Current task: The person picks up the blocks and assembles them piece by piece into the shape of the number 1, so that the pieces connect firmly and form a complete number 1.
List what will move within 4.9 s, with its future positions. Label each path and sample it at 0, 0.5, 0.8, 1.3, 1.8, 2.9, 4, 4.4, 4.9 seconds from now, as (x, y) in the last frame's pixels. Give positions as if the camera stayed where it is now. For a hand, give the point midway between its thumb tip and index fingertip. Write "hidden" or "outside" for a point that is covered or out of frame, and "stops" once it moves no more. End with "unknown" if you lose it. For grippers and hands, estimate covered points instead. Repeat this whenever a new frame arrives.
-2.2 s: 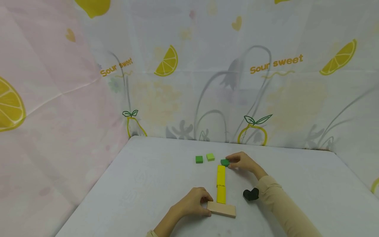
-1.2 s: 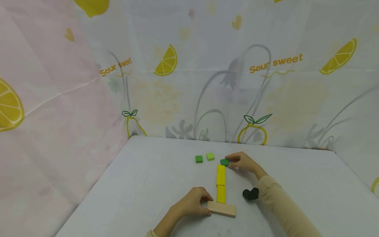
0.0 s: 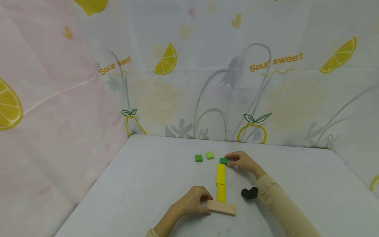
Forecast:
left hand: (209, 208) (210, 208) (209, 208) (208, 200) (204, 194) (198, 177) (198, 164) (198, 162) (198, 158)

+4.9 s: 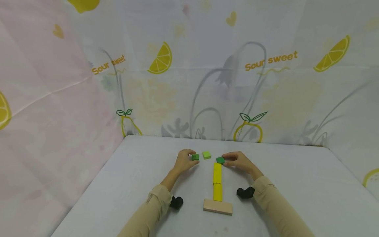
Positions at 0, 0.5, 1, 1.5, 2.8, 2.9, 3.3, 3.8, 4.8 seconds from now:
left hand: (194, 158) (196, 157) (199, 156) (200, 157) (202, 157) (202, 158) (205, 160) stops

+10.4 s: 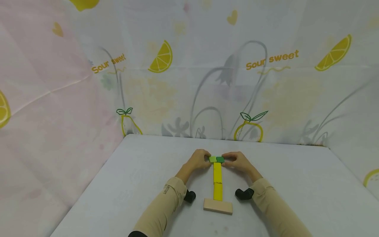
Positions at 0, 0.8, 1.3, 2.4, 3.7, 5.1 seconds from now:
medium green square block: hidden hidden hidden (197, 158) (199, 160) (205, 160)
left hand: (208, 161) (208, 161) (208, 161) (198, 158) (196, 162) (200, 161)

